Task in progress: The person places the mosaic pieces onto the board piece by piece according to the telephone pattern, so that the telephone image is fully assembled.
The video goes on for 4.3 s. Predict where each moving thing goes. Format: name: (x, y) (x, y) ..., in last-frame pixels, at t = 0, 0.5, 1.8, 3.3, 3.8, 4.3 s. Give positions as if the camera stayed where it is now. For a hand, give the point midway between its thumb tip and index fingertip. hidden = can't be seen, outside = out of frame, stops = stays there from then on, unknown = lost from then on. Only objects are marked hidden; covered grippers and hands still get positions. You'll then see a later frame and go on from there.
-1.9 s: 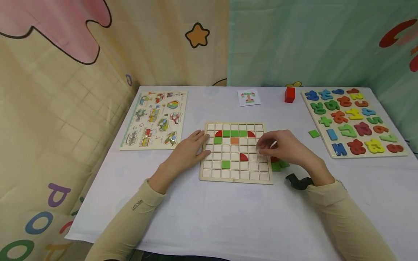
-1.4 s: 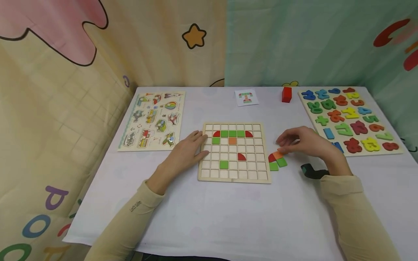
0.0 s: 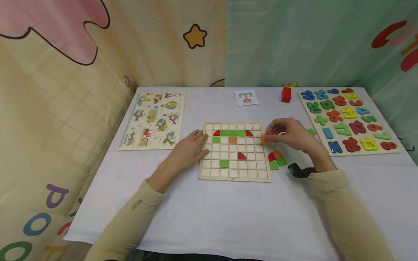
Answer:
orange square tile: (265, 138) (232, 141) (233, 147) stops
orange square tile: (277, 154) hidden hidden (244, 146) (234, 152) (234, 154)
right hand: (265, 137) (234, 139) (272, 151) (246, 144) (235, 151) (247, 141)

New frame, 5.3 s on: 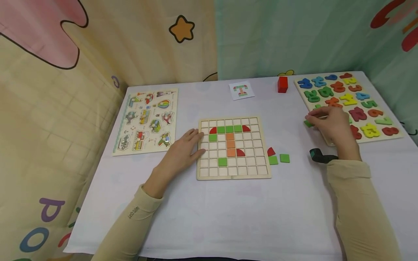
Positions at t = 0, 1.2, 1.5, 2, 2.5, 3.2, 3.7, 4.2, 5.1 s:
green square tile: (309, 123) (285, 124) (260, 128) (248, 135) stops
red quarter-circle tile: (271, 152) (271, 152) (271, 152) (271, 152) (271, 152) (271, 152) (271, 152) (273, 152) (243, 143)
right hand: (308, 115) (283, 118) (261, 123) (247, 130) (246, 131) (249, 134) (262, 143) (270, 154) (244, 142)

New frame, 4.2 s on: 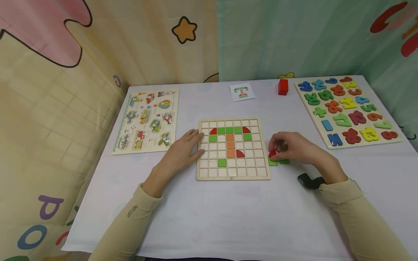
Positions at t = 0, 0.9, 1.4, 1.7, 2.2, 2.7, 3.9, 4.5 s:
red quarter-circle tile: (272, 154) (243, 144) (223, 151) stops
green square tile: (273, 162) (273, 162) (273, 162) (273, 162) (273, 162) (273, 162) (249, 155) (231, 162)
right hand: (270, 155) (244, 143) (222, 150) (222, 153) (240, 152) (266, 153) (250, 153) (231, 160)

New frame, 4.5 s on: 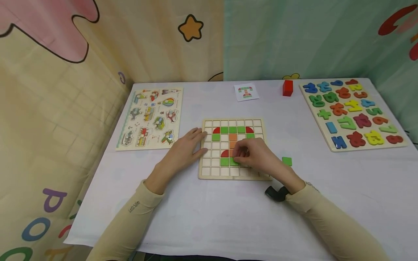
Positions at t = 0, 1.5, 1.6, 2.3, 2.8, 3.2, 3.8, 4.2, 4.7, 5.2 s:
green square tile: (287, 161) (287, 161) (287, 161) (257, 157) (243, 162) stops
right hand: (234, 160) (285, 159) (286, 161) (257, 156) (243, 160) (243, 160) (242, 160) (242, 156) (233, 144) (234, 144)

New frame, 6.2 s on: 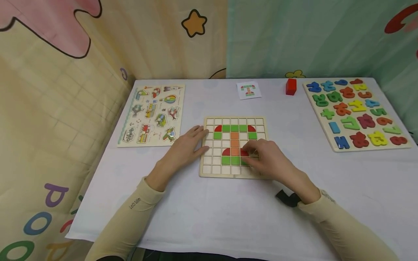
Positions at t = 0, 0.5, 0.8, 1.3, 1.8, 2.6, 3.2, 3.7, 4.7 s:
right hand: (241, 157) (250, 140) (231, 154) (226, 161) (236, 163) (243, 162) (251, 137) (249, 131) (233, 133)

